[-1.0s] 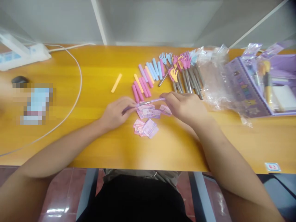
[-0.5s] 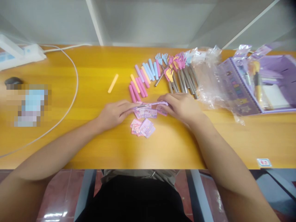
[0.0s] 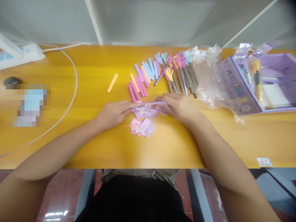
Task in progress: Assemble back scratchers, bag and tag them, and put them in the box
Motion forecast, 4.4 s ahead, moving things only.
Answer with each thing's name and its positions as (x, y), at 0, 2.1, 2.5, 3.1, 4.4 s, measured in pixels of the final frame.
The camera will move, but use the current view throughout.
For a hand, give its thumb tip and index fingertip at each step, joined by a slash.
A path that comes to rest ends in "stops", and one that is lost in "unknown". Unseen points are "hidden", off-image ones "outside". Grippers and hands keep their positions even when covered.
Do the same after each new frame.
purple telescopic back scratcher: (147, 105) (197, 86) (184, 77) (143, 89) (139, 106)
left hand: (132, 110)/(138, 105) (113, 83)/(111, 89) (104, 75)/(100, 83) (122, 91)/(118, 95) (130, 109)/(124, 108)

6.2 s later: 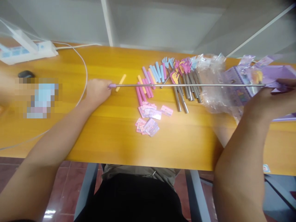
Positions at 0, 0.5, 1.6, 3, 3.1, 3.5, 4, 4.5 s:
purple telescopic back scratcher: (190, 85) (174, 87) (139, 104) (139, 85) (139, 86) (149, 102) (145, 105) (190, 100)
clear plastic bag: hidden hidden hidden hidden (271, 75) (123, 127) (139, 132) (138, 113)
left hand: (112, 86)/(111, 91) (122, 93)/(120, 97) (126, 105)/(125, 107) (129, 97)/(134, 95) (131, 100)/(135, 102) (146, 125)/(149, 116) (148, 117)/(145, 128) (137, 96)/(141, 108)

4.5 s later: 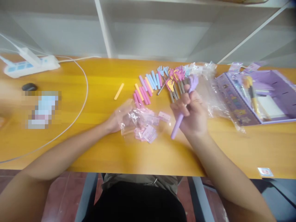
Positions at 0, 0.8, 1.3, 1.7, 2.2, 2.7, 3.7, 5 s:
purple telescopic back scratcher: (184, 107) (165, 118) (162, 117) (160, 118) (150, 114) (150, 113) (144, 116) (136, 107)
clear plastic bag: (136, 120) (125, 110) (112, 97) (114, 98) (95, 94) (104, 96) (101, 98) (106, 92)
left hand: (135, 105)/(139, 116) (130, 100)/(134, 105) (134, 105)/(140, 109) (138, 107)/(141, 112) (134, 104)/(133, 104) (133, 103)/(130, 103) (137, 111)/(142, 110) (131, 102)/(130, 103)
right hand: (186, 95)/(174, 91) (154, 116)/(149, 109) (152, 118)/(149, 103) (152, 119)/(154, 96) (152, 116)/(153, 100) (154, 115)/(152, 104) (147, 120)/(145, 103) (152, 114)/(149, 105)

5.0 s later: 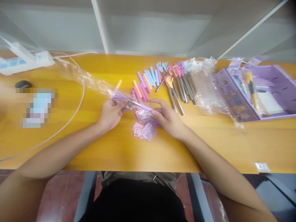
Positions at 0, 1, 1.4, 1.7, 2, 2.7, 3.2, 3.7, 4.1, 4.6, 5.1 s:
purple telescopic back scratcher: (134, 104) (119, 99) (119, 97) (120, 95) (122, 97) (131, 99) (131, 100) (127, 124) (127, 130) (129, 130) (131, 135)
clear plastic bag: (103, 88) (112, 91) (115, 90) (117, 91) (121, 96) (126, 90) (126, 91) (127, 123) (130, 128) (131, 130) (134, 135)
purple paper tag: (148, 131) (148, 131) (148, 131) (148, 131) (148, 131) (148, 131) (148, 131) (147, 130) (147, 129) (147, 127) (149, 122)
left hand: (129, 99)/(127, 100) (141, 117)/(140, 117) (141, 118)/(140, 116) (141, 116)/(139, 113) (136, 107)/(136, 102) (143, 130)/(145, 116) (143, 128)/(145, 115) (119, 86)/(121, 94) (125, 92)/(123, 97) (125, 93)/(124, 98) (130, 100)/(128, 102)
right hand: (150, 111)/(148, 102) (142, 124)/(150, 121) (141, 136)/(143, 117) (145, 125)/(142, 123) (147, 125)/(143, 126) (142, 125)/(142, 124) (143, 122)/(145, 106) (139, 146)/(144, 142) (143, 132)/(140, 123) (146, 135)/(141, 122) (149, 128)/(146, 121)

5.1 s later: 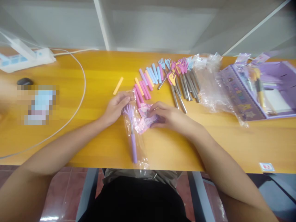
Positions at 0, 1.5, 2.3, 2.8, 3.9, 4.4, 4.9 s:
purple telescopic back scratcher: (132, 133) (138, 160) (138, 161) (137, 161) (139, 159) (139, 156) (140, 154)
clear plastic bag: (135, 133) (139, 159) (139, 161) (139, 160) (140, 161) (141, 158) (141, 156)
purple paper tag: (151, 120) (146, 110) (144, 110) (141, 117) (140, 119) (141, 117) (141, 116)
left hand: (131, 97)/(129, 99) (143, 113)/(142, 111) (139, 114)/(142, 114) (141, 114)/(145, 114) (141, 111)/(144, 112) (141, 108)/(146, 109) (138, 104)/(144, 104)
right hand: (151, 126)/(148, 119) (149, 114)/(148, 113) (148, 115)/(144, 105) (148, 116)/(141, 113) (144, 122)/(140, 119) (142, 124)/(145, 100) (140, 131)/(140, 102)

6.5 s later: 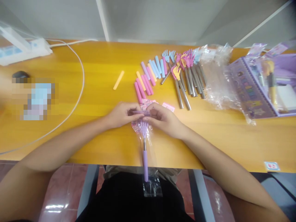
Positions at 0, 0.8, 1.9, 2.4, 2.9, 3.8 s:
purple telescopic back scratcher: (145, 150) (149, 128) hidden hidden (290, 83) (290, 83)
clear plastic bag: (148, 153) (151, 124) hidden hidden (291, 81) (291, 81)
purple paper tag: (142, 113) (155, 87) hidden hidden (292, 47) (292, 47)
yellow handle grip: (119, 80) (119, 80) (119, 80) (119, 80) (117, 80) (125, 82)
metal scratcher rod with yellow claw: (182, 89) (182, 89) (182, 89) (182, 89) (182, 89) (216, 95)
left hand: (144, 116)/(139, 118) (148, 133)/(144, 131) (143, 109)/(145, 124) (144, 110)/(144, 124) (114, 86)/(118, 78) (120, 89)/(121, 76)
right hand: (143, 119)/(148, 117) (158, 101)/(160, 99) unknown

